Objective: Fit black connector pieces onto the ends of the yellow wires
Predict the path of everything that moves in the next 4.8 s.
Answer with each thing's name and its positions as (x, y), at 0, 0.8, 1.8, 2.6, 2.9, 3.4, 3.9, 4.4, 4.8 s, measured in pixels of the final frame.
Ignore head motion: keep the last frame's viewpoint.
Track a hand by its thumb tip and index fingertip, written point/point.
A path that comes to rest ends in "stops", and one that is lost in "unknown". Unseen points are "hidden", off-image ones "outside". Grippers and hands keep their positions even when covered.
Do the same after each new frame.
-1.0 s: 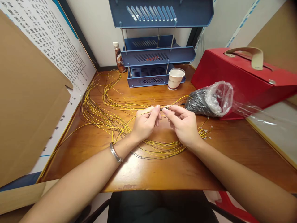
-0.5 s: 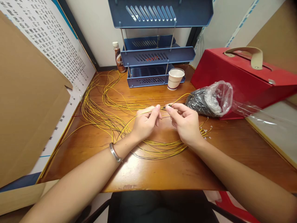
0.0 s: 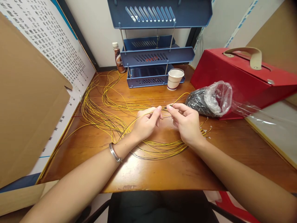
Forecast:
yellow and black wire pair: (134, 121) (134, 123) (135, 122) (134, 121) (133, 120) (126, 118) (120, 114) (116, 114) (110, 109)
black connector sleeve: (169, 106) (169, 106) (168, 106) (163, 109) (163, 109) (170, 103) (163, 109) (164, 107) (165, 106)
left hand: (162, 107)/(161, 121) (164, 108)/(163, 121) (162, 107)/(161, 120) (162, 108)/(161, 120) (160, 107)/(158, 120) (150, 102)/(151, 117) (163, 106)/(160, 122) (153, 101)/(155, 117) (157, 102)/(157, 117)
right hand: (166, 106)/(168, 108) (168, 105)/(170, 107) (167, 105)/(170, 108) (163, 109)/(165, 111) (163, 108)/(165, 110) (170, 102)/(172, 105) (160, 111)/(161, 112) (163, 108)/(164, 108) (165, 106)/(166, 107)

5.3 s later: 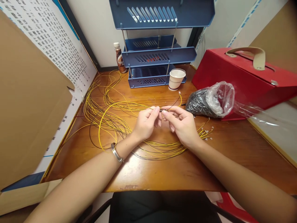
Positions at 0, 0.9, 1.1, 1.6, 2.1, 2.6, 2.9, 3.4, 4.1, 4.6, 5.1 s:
yellow and black wire pair: (110, 107) (106, 102) (105, 103) (101, 105) (100, 106) (101, 101) (99, 102) (99, 101) (92, 103) (88, 104) (81, 105)
left hand: (162, 106)/(161, 123) (162, 107)/(161, 106) (162, 109)/(163, 106) (162, 109)/(164, 108) (162, 108)/(164, 108) (161, 107)/(160, 109) (159, 105)/(159, 107) (161, 107)/(160, 106) (157, 102)/(155, 107) (151, 99)/(150, 103) (163, 107)/(162, 109)
right hand: (162, 112)/(161, 111) (165, 110)/(164, 109) (165, 109)/(164, 109) (166, 107)/(164, 111) (167, 107)/(166, 113) (162, 112)/(164, 109) stops

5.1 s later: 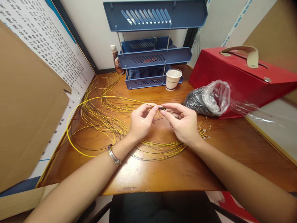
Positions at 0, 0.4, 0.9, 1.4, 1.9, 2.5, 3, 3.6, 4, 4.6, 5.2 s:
yellow and black wire pair: (77, 107) (75, 109) (75, 108) (75, 108) (74, 109) (78, 109) (92, 109) (94, 113) (93, 113) (91, 117) (90, 116)
right hand: (160, 112)/(160, 107) (162, 112)/(161, 108) (161, 113)/(160, 108) (164, 111)/(160, 107) (163, 112)/(160, 108) (163, 112)/(161, 107) (165, 116)/(158, 104) (164, 117)/(157, 104) (164, 116)/(157, 104) (162, 118)/(157, 105) (160, 116)/(157, 104)

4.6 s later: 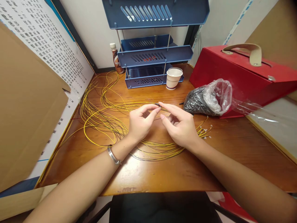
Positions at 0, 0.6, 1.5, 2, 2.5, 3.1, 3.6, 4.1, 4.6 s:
yellow and black wire pair: (90, 116) (89, 115) (90, 116) (90, 112) (99, 112) (96, 113) (95, 115) (95, 115) (94, 117)
left hand: (160, 110)/(160, 109) (160, 109)/(160, 108) (160, 110)/(161, 109) (162, 110)/(164, 107) (163, 111)/(165, 107) (161, 109)/(160, 109) stops
right hand: (162, 117)/(158, 104) (160, 115)/(158, 104) (161, 112)/(158, 104) (163, 110)/(160, 103) (164, 108)/(161, 104) (165, 110)/(159, 105) stops

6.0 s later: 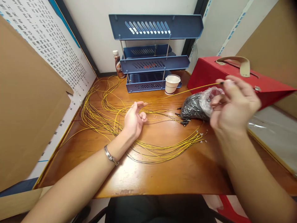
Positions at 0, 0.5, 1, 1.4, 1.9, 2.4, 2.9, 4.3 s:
yellow and black wire pair: (174, 94) (217, 107) (182, 160) (160, 166) (161, 172) (163, 175) (153, 178) (152, 209)
black connector sleeve: (222, 83) (236, 89) (253, 96) (183, 95) (174, 105) (175, 107) (176, 110) (160, 130)
left hand: (139, 100)/(143, 103) (123, 92)/(130, 99) (139, 106)/(139, 113) (129, 115)/(124, 124) (136, 113)/(126, 116) (132, 111)/(130, 113) (151, 114)/(149, 115) (158, 111)/(156, 115)

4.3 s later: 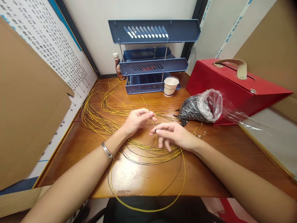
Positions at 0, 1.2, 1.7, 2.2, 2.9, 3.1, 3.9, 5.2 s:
yellow and black wire pair: (146, 211) (193, 196) (157, 196) (158, 174) (138, 137) (135, 127) (139, 118) (127, 115)
black connector sleeve: (156, 132) (158, 132) (173, 109) (184, 101) (199, 98) (199, 97) (187, 103) (189, 120)
left hand: (155, 113)/(153, 117) (135, 99)/(138, 104) (161, 119)/(163, 118) (139, 105)/(141, 104) (95, 74)/(95, 77) (99, 74)/(96, 78) unknown
right hand: (155, 132)/(150, 135) (158, 134)/(154, 136) (172, 108)/(168, 107) (182, 101)/(179, 99) (197, 96)/(199, 95) (195, 97)/(199, 96) (183, 103)/(184, 103) (197, 124)/(190, 123)

